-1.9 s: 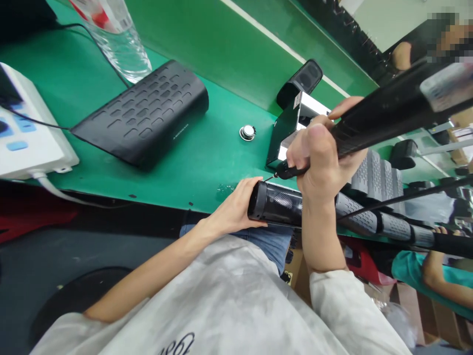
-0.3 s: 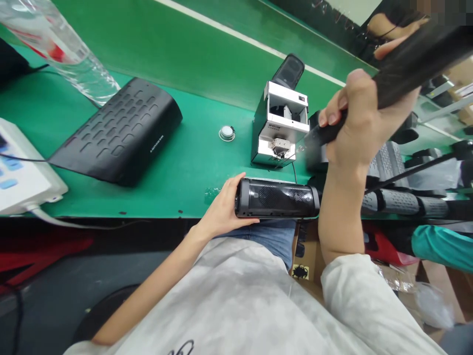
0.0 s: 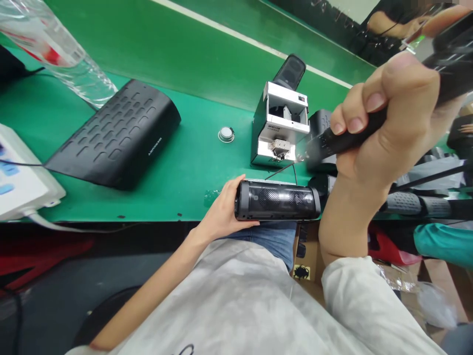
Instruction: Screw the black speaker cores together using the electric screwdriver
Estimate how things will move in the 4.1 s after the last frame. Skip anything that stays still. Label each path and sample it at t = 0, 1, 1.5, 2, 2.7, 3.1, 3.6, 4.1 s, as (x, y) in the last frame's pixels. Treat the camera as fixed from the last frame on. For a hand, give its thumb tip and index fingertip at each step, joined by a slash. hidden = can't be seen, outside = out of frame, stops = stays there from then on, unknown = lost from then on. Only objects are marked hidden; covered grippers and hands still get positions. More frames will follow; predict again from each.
black electric screwdriver: (395, 104) (438, 109) (402, 55) (364, 118) (335, 117) (348, 104) (440, 59) (413, 76)
right hand: (385, 78)/(451, 27) outside (366, 35)/(386, 38) (375, 48)/(395, 45) (278, 126)/(299, 119) (282, 129)/(300, 112) (374, 53)/(405, 40) (369, 73)/(398, 55)

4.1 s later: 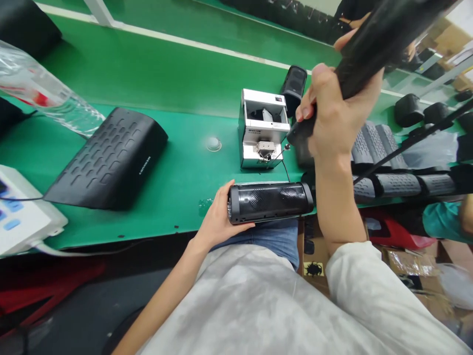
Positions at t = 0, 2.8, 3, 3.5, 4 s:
black electric screwdriver: (358, 67) hidden (441, 76) (360, 40) (385, 111)
left hand: (253, 223)/(235, 181) (241, 136)/(237, 144) (243, 221)/(234, 175) (249, 226)/(233, 178) (249, 226)/(238, 182)

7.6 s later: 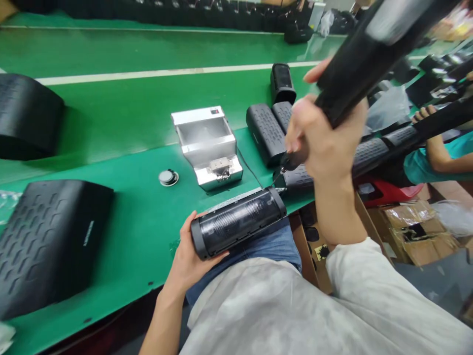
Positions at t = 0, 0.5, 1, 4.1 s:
black electric screwdriver: (351, 74) (299, 114) (316, 96) hidden
black speaker with mesh grille: (239, 223) (233, 223) (227, 224) (237, 226)
right hand: (285, 106)/(298, 90) (258, 146)/(272, 128) (276, 112)/(278, 88) (116, 345)/(131, 258)

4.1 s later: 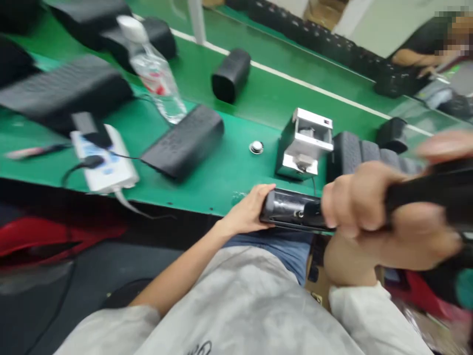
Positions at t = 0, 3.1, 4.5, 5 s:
black electric screwdriver: (414, 199) (472, 124) hidden (398, 204)
black speaker with mesh grille: (297, 210) (299, 210) (301, 208) (286, 210)
right hand: (303, 208)/(332, 171) (437, 101)/(470, 97) unknown

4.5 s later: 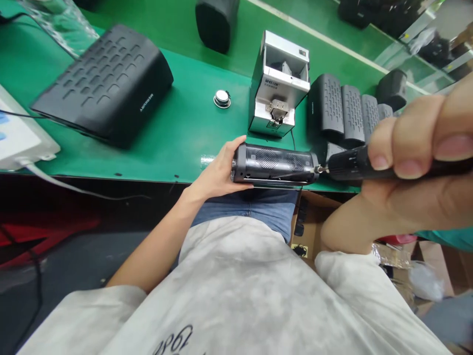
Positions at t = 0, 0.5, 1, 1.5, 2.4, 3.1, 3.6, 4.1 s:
black electric screwdriver: hidden (370, 116) (333, 133) outside hidden hidden (374, 152) outside
black speaker with mesh grille: (275, 165) (260, 170) (249, 168) (273, 168) (273, 167) (274, 168) (277, 169) (273, 167)
left hand: (252, 189)/(244, 138) (246, 183)/(240, 141) (241, 179)/(236, 138) (246, 187)/(241, 141) (249, 187)/(240, 141) (249, 189)/(242, 142) (249, 191)/(246, 142) (248, 187)/(244, 141)

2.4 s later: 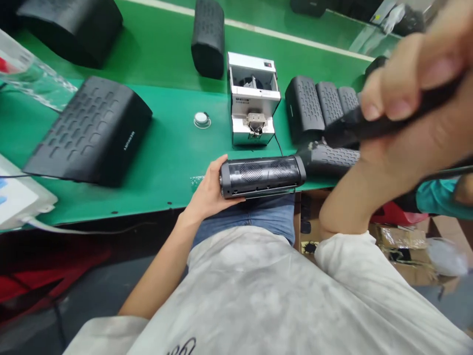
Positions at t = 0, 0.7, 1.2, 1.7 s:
black electric screwdriver: hidden hidden (340, 160) (394, 41)

